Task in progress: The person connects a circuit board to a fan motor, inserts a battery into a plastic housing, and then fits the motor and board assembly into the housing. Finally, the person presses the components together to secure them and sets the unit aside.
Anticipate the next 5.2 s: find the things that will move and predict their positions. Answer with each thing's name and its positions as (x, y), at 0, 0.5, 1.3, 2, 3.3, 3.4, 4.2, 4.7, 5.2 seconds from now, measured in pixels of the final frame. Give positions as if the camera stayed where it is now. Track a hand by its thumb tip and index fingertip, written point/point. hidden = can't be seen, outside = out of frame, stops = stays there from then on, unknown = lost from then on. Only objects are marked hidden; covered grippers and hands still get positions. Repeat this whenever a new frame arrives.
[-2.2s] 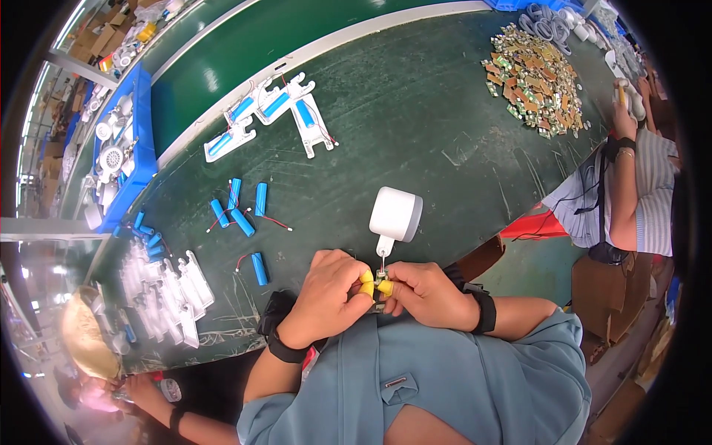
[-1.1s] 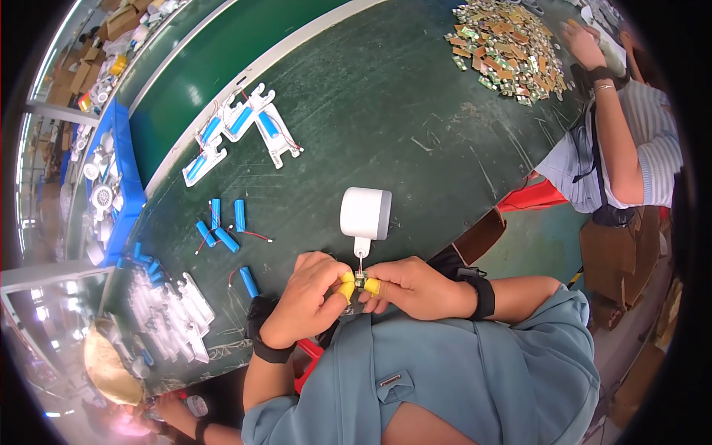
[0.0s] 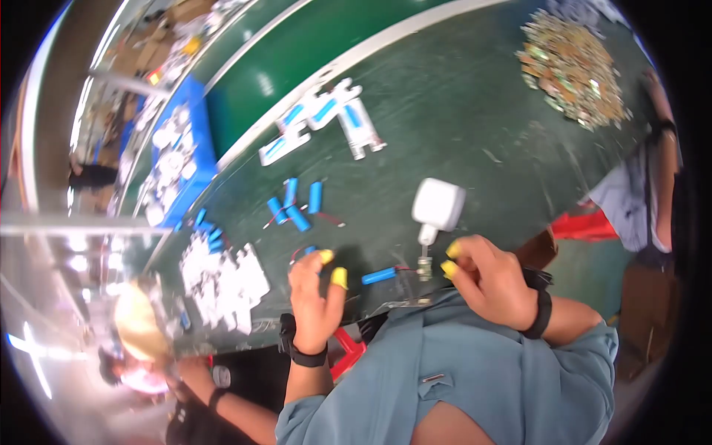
white fan motor head with wired circuit board: (438, 207) (439, 202) (437, 199) (437, 200) (163, 284) (151, 290) hidden hidden hidden
blue battery with wire lead: (379, 275) (368, 273) (387, 287) (391, 285) (176, 306) hidden hidden hidden hidden
white plastic handle housing: (254, 270) (272, 289) (384, 288) (390, 285) (177, 303) hidden hidden hidden hidden
white fan motor head with wired circuit board: hidden hidden hidden hidden hidden hidden (425, 52) (432, 44) (453, 142)
left hand: (336, 277)/(325, 255) (282, 319)/(271, 314) (384, 306)/(359, 280) (389, 308)/(367, 273) (158, 299)/(152, 294) (173, 287)/(166, 280) (386, 280)/(392, 265) (389, 279)/(392, 264) (296, 293)/(296, 272)
right hand: (451, 274)/(454, 254) (395, 287)/(382, 261) (417, 286)/(402, 274) (427, 284)/(415, 276) (469, 232)/(456, 222) (469, 234)/(456, 222) (444, 153)/(428, 134) (382, 61)/(388, 67) (475, 189)/(465, 187)

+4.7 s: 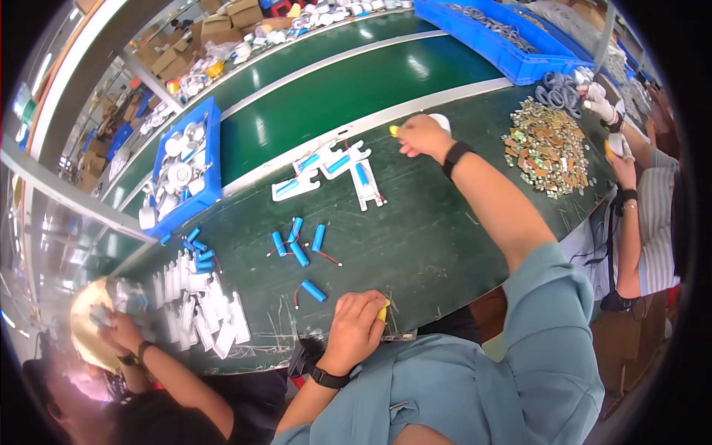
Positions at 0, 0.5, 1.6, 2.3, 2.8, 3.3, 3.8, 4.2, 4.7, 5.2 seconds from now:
white fan motor head with wired circuit board: (439, 123) (447, 205) (428, 259) (426, 263) (425, 262) (422, 262) (423, 261) (422, 262) (427, 258) (433, 253)
blue battery with wire lead: (314, 290) (314, 292) (361, 295) (374, 294) (376, 291) (372, 290) (372, 288) (373, 289) (374, 286) (387, 290)
left hand: (377, 316)/(382, 302) (285, 321)/(290, 300) (384, 324)/(389, 309) (394, 327)/(395, 313) (388, 324)/(393, 311) (379, 326)/(385, 316) (372, 321)/(383, 309) (378, 321)/(386, 310) (381, 320)/(388, 306) (332, 321)/(336, 305)
right hand: (396, 131)/(398, 137) (459, 244)/(450, 243) (415, 316)/(406, 322) (418, 320)/(409, 323) (414, 320)/(408, 319) (401, 318)/(387, 326) (397, 321)/(382, 327) (399, 319)/(383, 324) (405, 312)/(389, 318) (395, 337)/(395, 316)

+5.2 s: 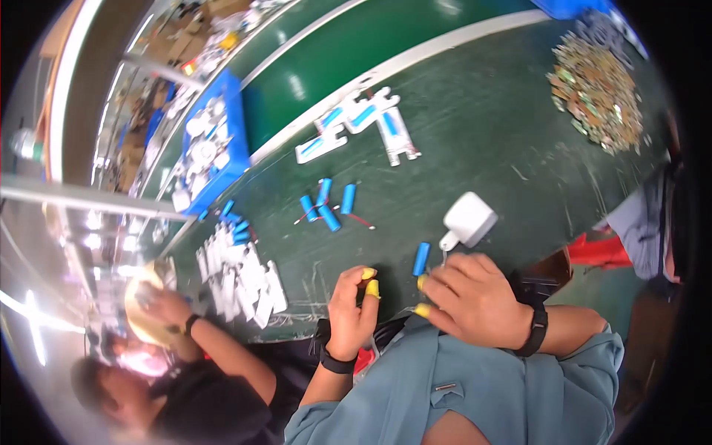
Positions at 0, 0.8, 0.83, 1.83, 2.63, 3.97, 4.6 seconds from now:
white fan motor head with wired circuit board: (469, 220) (516, 178) (517, 176) (508, 186) (489, 190) hidden hidden
blue battery with wire lead: (422, 258) (493, 211) (495, 210) (436, 282) (425, 282) hidden hidden
white plastic handle housing: (275, 287) (382, 260) (388, 258) (433, 280) (435, 272) hidden hidden
white plastic handle housing: (264, 308) (264, 308) (264, 308) (264, 308) (264, 308) (276, 303) (353, 248)
left hand: (368, 289)/(371, 272) (370, 298)/(365, 280) (374, 297)/(368, 278) (425, 301)/(411, 261) (420, 297)/(413, 269) (255, 306)/(247, 293) (344, 268)/(340, 256)
right hand: (430, 311)/(429, 289) (482, 249)/(479, 228) (484, 249)/(481, 230) (461, 281)/(452, 271) (478, 273)/(468, 262) (494, 250)/(483, 238) (482, 255)/(475, 243)

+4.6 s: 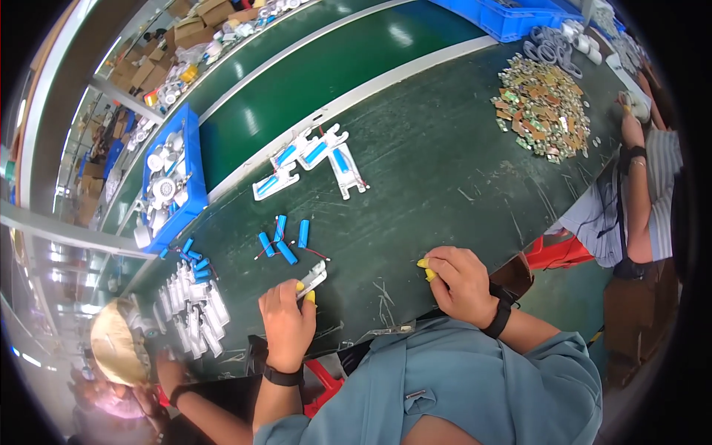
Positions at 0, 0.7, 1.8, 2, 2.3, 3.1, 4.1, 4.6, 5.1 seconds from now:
blue battery with wire lead: (304, 234) (304, 234) (354, 257) (357, 252) (354, 259) (368, 252) (369, 270) (376, 272) (384, 276)
white fan motor head with wired circuit board: hidden hidden (361, 157) (363, 154) (363, 160) (445, 206) (400, 235) (404, 237) (399, 241)
left hand: (305, 298)/(299, 288) (323, 268)/(327, 257) (377, 284)/(382, 273) (381, 280)/(384, 268) (384, 283)/(387, 271) (406, 277)/(401, 273) (389, 298)/(387, 286) (383, 306)/(385, 293) (379, 309)/(384, 297)
right hand: (436, 274)/(428, 264) (430, 279)/(423, 267) (413, 159)/(398, 150) (378, 136)/(354, 127) (374, 140)/(372, 137) (462, 243)/(459, 243) (414, 291)/(407, 293) (411, 298)/(401, 297) (411, 301)/(402, 301)

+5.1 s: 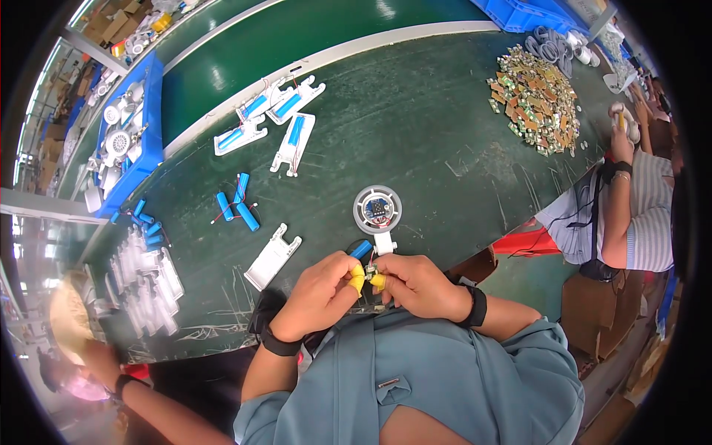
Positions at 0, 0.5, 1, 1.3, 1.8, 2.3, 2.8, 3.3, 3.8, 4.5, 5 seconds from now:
blue battery with wire lead: (360, 250) (365, 250) (366, 247) (362, 244) (360, 243) (329, 249) hidden hidden hidden hidden hidden
white fan motor head with wired circuit board: (377, 211) (376, 210) (381, 212) (379, 210) (376, 210) (372, 212) (354, 208) (351, 206) (370, 205) (373, 208) (370, 215)
left hand: (350, 286)/(357, 273) (350, 284)/(359, 272) (355, 283)/(363, 270) (357, 281)/(364, 268) (357, 280)/(362, 267) (329, 275)/(335, 263) (317, 272)/(309, 258) (340, 275)/(335, 262) (342, 276)/(345, 262) (350, 282)/(354, 271) (353, 288)/(356, 276)
right hand: (385, 279)/(376, 278) (384, 277)/(372, 276) (385, 276)/(375, 275) (385, 274)/(376, 272) (383, 273)/(376, 274) (378, 277)/(375, 280) (363, 273)/(360, 275) (358, 270)/(356, 271) (377, 275)/(369, 269) (383, 274)/(370, 271) (382, 278)/(369, 274)

